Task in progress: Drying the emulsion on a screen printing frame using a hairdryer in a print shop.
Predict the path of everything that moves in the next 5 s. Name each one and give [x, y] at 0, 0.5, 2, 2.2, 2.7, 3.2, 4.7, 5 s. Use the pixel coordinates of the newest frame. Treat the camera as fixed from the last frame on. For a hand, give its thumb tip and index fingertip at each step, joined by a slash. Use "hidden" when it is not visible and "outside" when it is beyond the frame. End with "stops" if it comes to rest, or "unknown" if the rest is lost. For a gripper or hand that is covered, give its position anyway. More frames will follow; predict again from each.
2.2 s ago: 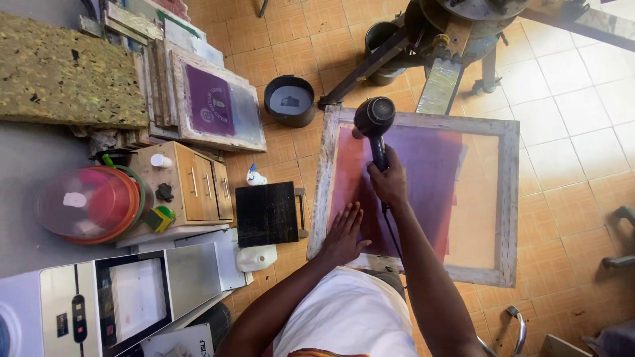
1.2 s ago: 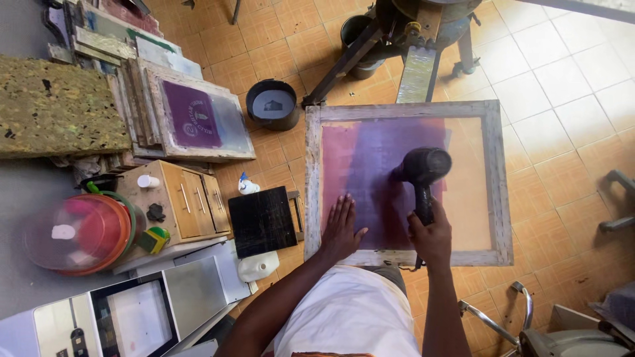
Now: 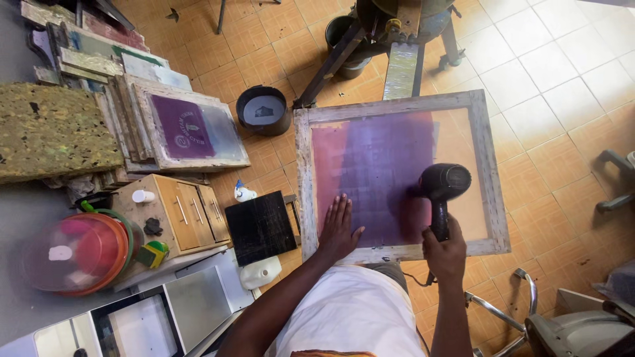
black hairdryer: [440, 187] [452, 180] [336, 151] [349, 168] [426, 188] [452, 199] [453, 119] [431, 110]
right hand: [428, 229]/[437, 216] [438, 222]/[446, 211] [345, 191]/[349, 172] [359, 211]/[360, 192] [419, 232]/[424, 222] [434, 238]/[441, 234] [436, 158]/[450, 147] [418, 152]/[428, 139]

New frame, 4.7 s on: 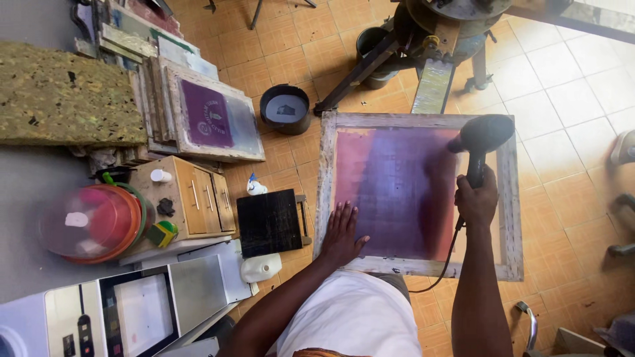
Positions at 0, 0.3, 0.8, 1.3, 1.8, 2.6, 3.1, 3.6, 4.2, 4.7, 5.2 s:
black hairdryer: [481, 140] [460, 129] [425, 127] [382, 130] [375, 183] [459, 223] [409, 202] [380, 152] [362, 155] [371, 216] [450, 234]
left hand: [370, 237]/[356, 209] [370, 236]/[356, 209] [370, 235]/[356, 208] [370, 236]/[360, 209] [361, 224]/[338, 202] [373, 262]/[377, 230] [347, 252]/[351, 244] [334, 247]/[330, 228] [336, 248]/[329, 228] [346, 249]/[334, 222] [363, 254]/[361, 225]
right hand: [459, 177]/[473, 167] [440, 168]/[452, 157] [413, 166]/[422, 154] [379, 173]/[390, 156] [377, 229]/[381, 212] [441, 263]/[448, 251] [402, 245]/[409, 228] [378, 192]/[389, 176] [364, 198]/[372, 181] [375, 261]/[377, 244] [435, 277]/[443, 267]

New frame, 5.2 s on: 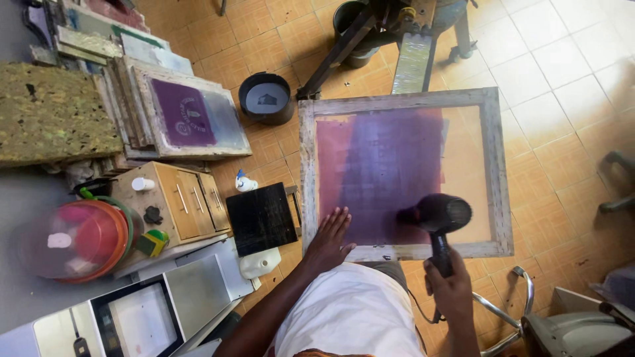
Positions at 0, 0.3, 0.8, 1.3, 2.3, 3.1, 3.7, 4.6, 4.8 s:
black hairdryer: [438, 218] [471, 220] [452, 202] [454, 183] [462, 116] [380, 123] [346, 184] [409, 183] [387, 184]
left hand: [355, 245]/[350, 215] [356, 244]/[351, 215] [349, 238]/[341, 210] [347, 235]/[338, 209] [365, 241]/[352, 215] [378, 234]/[353, 220] [377, 240]/[344, 236] [402, 233]/[367, 221] [411, 241]/[378, 225]
right hand: [426, 263]/[433, 252] [448, 260]/[454, 255] [435, 244]/[440, 249] [435, 224]/[443, 228] [449, 156]/[457, 147] [393, 166]/[394, 149] [377, 218]/[367, 199] [432, 223]/[428, 210] [410, 225]/[404, 207]

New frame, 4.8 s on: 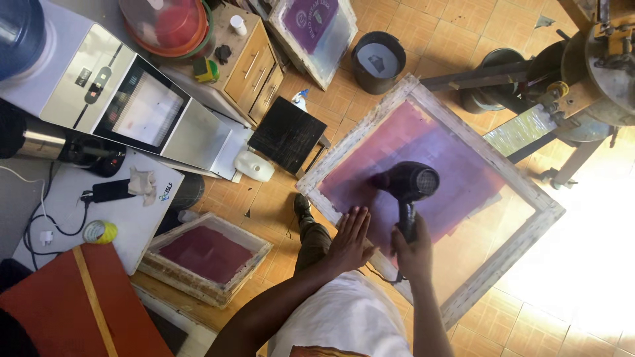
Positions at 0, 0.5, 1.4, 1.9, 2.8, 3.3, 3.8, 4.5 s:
black hairdryer: [409, 186] [402, 232] [460, 262] [511, 220] [517, 172] [492, 146] [445, 112] [404, 139]
left hand: [379, 247]/[368, 214] [370, 246]/[361, 213] [391, 258]/[400, 227] [375, 215]/[360, 183] [361, 206]/[352, 178] [360, 207]/[355, 179] [351, 207]/[352, 186] [336, 200]/[337, 181]
right hand: [393, 229]/[402, 215] [397, 276]/[402, 257] [432, 297]/[437, 292] [476, 250]/[490, 249] [486, 204]/[500, 201] [460, 178]/[475, 174] [420, 147]/[434, 141] [381, 172]/[392, 166]

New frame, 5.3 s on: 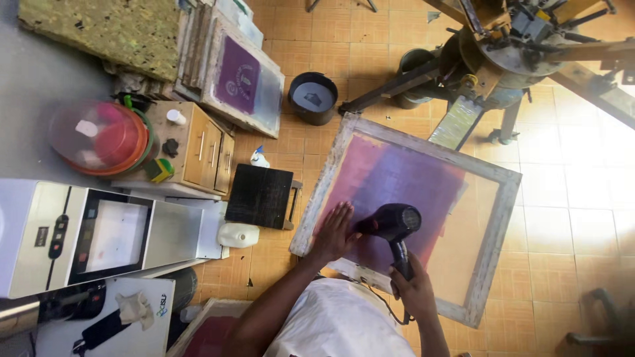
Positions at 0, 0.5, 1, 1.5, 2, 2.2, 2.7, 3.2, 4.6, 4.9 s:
black hairdryer: [393, 226] [446, 219] [409, 163] [357, 175] [375, 227] [407, 238] [463, 258] [491, 215] [389, 173] [410, 195]
left hand: [360, 233]/[352, 207] [368, 237]/[349, 206] [360, 259]/[355, 226] [338, 262]/[330, 230] [351, 258]/[339, 221] [373, 258]/[367, 223] [387, 265]/[382, 225] [382, 263]/[378, 228] [351, 243]/[334, 220] [357, 241]/[345, 222]
right hand: [389, 269]/[394, 253] [425, 256]/[430, 255] [397, 199]/[405, 188] [359, 216]/[364, 200] [377, 273]/[380, 256] [398, 284]/[403, 270] [436, 297]/[441, 295] [459, 248]/[466, 251] [386, 212]/[390, 201] [403, 237]/[408, 224]

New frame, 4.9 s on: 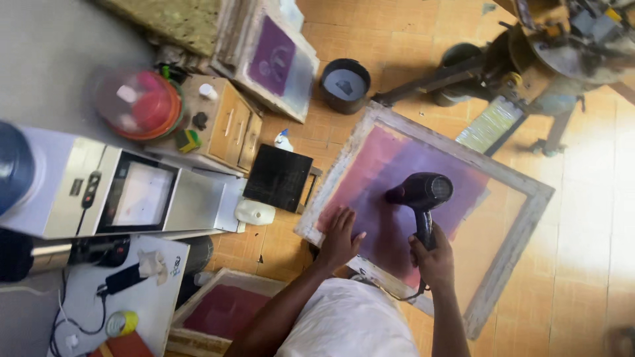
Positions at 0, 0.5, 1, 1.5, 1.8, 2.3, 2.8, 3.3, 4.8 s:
black hairdryer: [423, 194] [471, 249] outside outside outside outside outside outside hidden
wooden screen printing frame with purple emulsion: [424, 213] [424, 213] [424, 213] [424, 213] [424, 213] [424, 213] [424, 213] [424, 213] [464, 173]
left hand: [365, 234]/[355, 214] [418, 257]/[421, 257] outside outside outside outside outside [453, 301]/[452, 297] [357, 186]/[342, 201]
right hand: [411, 237]/[419, 225] [433, 277]/[425, 284] outside outside outside outside outside outside [549, 212]/[524, 230]

